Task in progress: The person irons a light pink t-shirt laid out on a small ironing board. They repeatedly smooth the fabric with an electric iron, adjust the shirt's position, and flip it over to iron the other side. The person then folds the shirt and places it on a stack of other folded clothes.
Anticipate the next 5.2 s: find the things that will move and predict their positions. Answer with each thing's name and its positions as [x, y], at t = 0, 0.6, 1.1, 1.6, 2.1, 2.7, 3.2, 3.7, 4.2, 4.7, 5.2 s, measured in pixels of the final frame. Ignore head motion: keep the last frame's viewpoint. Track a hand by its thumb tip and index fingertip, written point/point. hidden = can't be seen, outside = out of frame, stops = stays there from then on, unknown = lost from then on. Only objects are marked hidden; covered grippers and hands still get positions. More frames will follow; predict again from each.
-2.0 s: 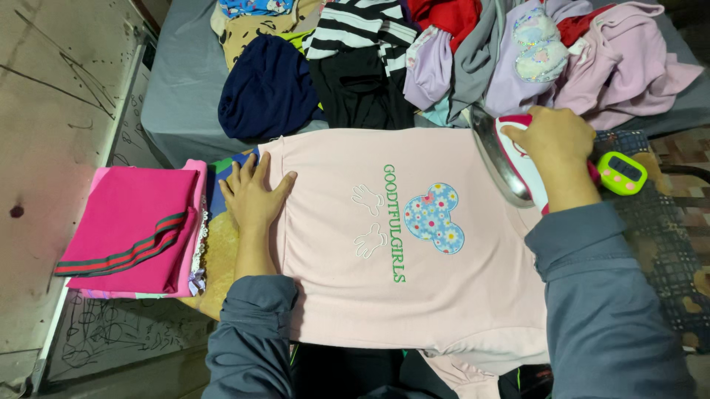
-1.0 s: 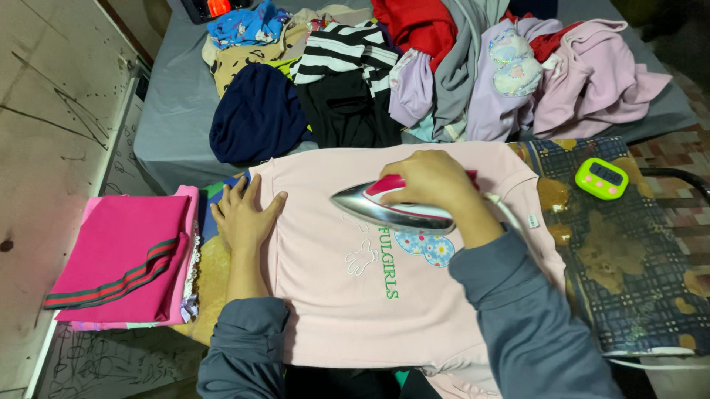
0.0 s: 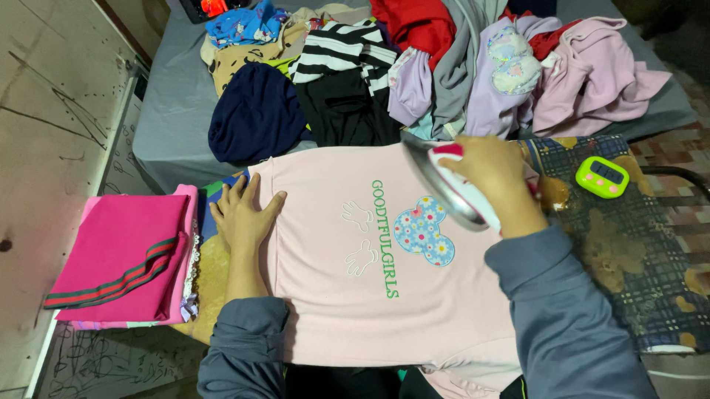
white and magenta electric iron: [457, 185] [396, 196] [369, 188] [507, 171] [361, 217] [482, 171] [449, 195] [355, 229] [361, 241] [380, 184] [428, 259]
left hand: [285, 196]/[255, 175] [278, 190]/[256, 174] [283, 194]/[261, 174] [283, 196]/[261, 175] [269, 189]/[261, 176] [283, 198]/[259, 176] [264, 206]/[247, 193] [256, 203]/[245, 207] [275, 205]/[237, 180] [274, 203]/[269, 183] [279, 188]/[254, 182]
right hand: [440, 165]/[458, 154] [369, 185]/[383, 169] [340, 173]/[358, 160] [489, 147]/[510, 133] [329, 206]/[343, 190] [459, 146]/[481, 133] [432, 187]/[434, 166] [329, 231]/[332, 209] [339, 242]/[345, 218] [356, 175]/[363, 158] [410, 255]/[418, 232]

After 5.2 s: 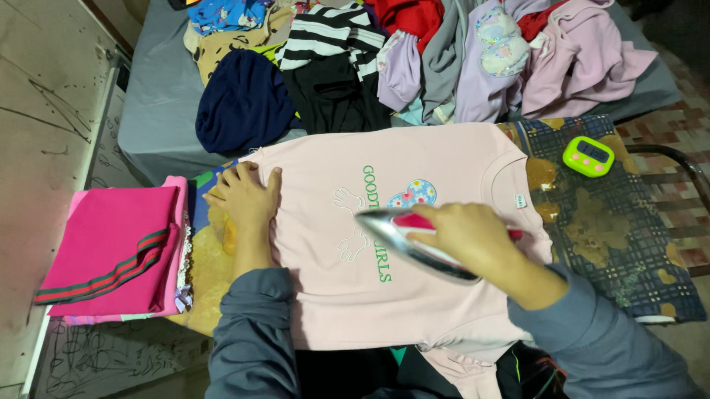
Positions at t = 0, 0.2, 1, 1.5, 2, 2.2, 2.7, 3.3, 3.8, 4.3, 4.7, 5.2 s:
white and magenta electric iron: [430, 241] [479, 171] [480, 266] [449, 163] [423, 175] [406, 225] [391, 152] [380, 243] [391, 154] [404, 209] [492, 159] [408, 180]
right hand: [412, 237]/[420, 214] [459, 150]/[478, 134] [465, 274]/[458, 239] [432, 152]/[445, 131] [406, 168]/[408, 149] [394, 228]/[391, 202] [371, 141]/[384, 122] [365, 249]/[366, 221] [367, 140]/[387, 125] [386, 206]/[389, 182] [470, 136]/[493, 128] [386, 168]/[398, 155]

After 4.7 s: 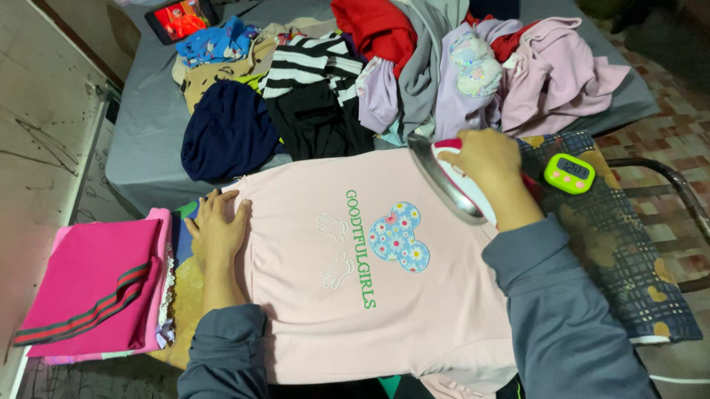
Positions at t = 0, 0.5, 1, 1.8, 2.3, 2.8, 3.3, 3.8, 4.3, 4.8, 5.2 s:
white and magenta electric iron: [460, 180] [379, 208] [321, 193] [316, 217] [342, 245] [452, 187] [440, 191] [436, 182] [422, 289] [475, 164] [460, 191]
right hand: [437, 160]/[459, 150] [356, 198]/[368, 183] [287, 180]/[289, 167] [287, 211]/[300, 191] [318, 238]/[330, 219] [430, 164]/[451, 153] [421, 176]/[433, 160] [414, 163]/[428, 152] [410, 299]/[399, 266] [452, 146]/[466, 127] [446, 183]/[446, 162]

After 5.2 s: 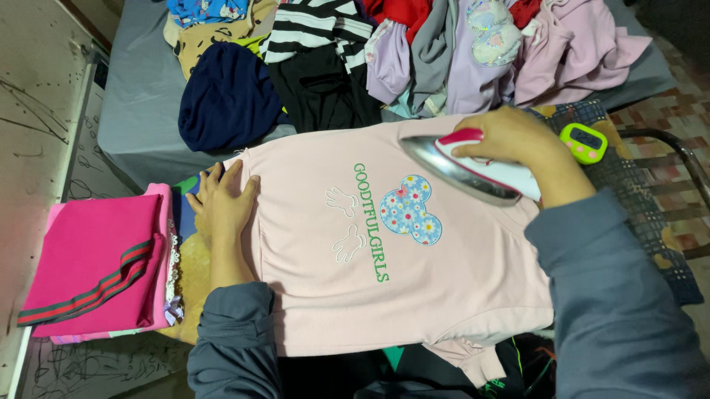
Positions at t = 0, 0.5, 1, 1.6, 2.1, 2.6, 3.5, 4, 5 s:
white and magenta electric iron: [472, 165] [484, 265] [407, 147] [378, 245] [374, 240] [336, 160] [321, 175] [340, 218] [405, 161]
right hand: [457, 156]/[459, 134] [469, 272]/[461, 234] [388, 133]/[403, 116] [362, 253]/[362, 227] [356, 246]/[363, 221] [308, 150]/[320, 132] [292, 168]/[304, 150] [315, 214]/[325, 193] [381, 140]/[403, 129]

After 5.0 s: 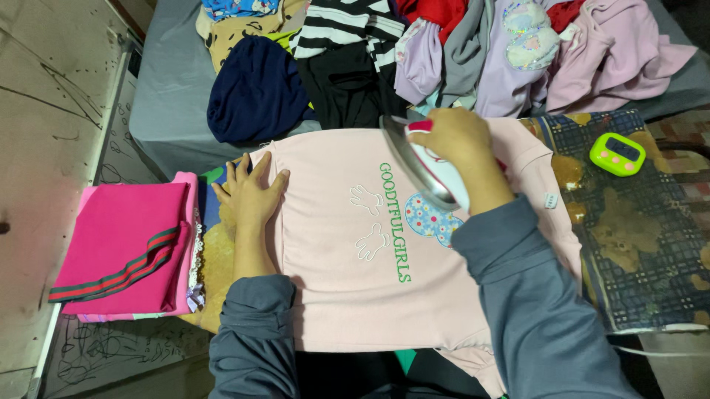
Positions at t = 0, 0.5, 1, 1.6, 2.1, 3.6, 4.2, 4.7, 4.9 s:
white and magenta electric iron: [433, 163] [355, 183] [516, 154] [361, 207] [502, 151] [383, 232] [362, 186] [376, 218] [424, 251]
right hand: [410, 140]/[432, 130] [325, 166]/[343, 152] [498, 125]/[526, 110] [332, 193]/[347, 174] [478, 125]/[506, 113] [364, 237]/[367, 215] [338, 180]/[348, 160] [349, 212]/[362, 193] [402, 243]/[412, 218]

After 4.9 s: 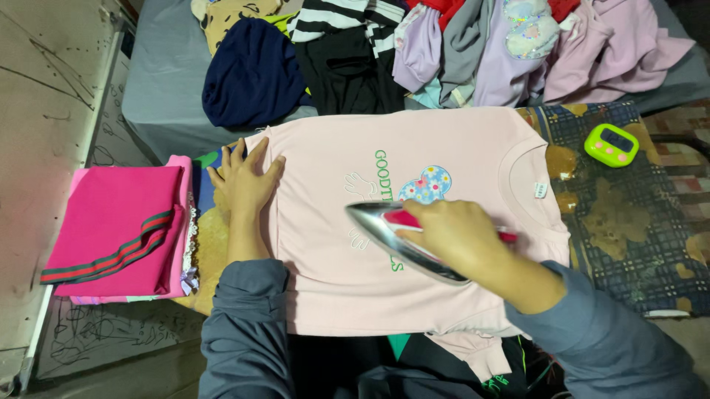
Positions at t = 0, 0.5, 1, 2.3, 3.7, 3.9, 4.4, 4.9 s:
white and magenta electric iron: [422, 236] [498, 138] [526, 245] [685, 197] [660, 200] stops
light pink printed t-shirt: [404, 222] [404, 222] [404, 222] [404, 222] [399, 190] stops
left hand: [283, 162]/[265, 141] [284, 159]/[266, 140] [282, 159]/[264, 139] [282, 159]/[265, 140] [266, 122]/[264, 118] [271, 118]/[262, 124] [278, 116]/[277, 118] [278, 115]/[272, 124]
right hand: [401, 228]/[411, 203] [480, 113]/[508, 101] [520, 226]/[534, 201] [688, 226]/outside [513, 99]/[513, 99] [503, 100]/[511, 103] [455, 112]/[463, 111] [493, 95]/[506, 103]

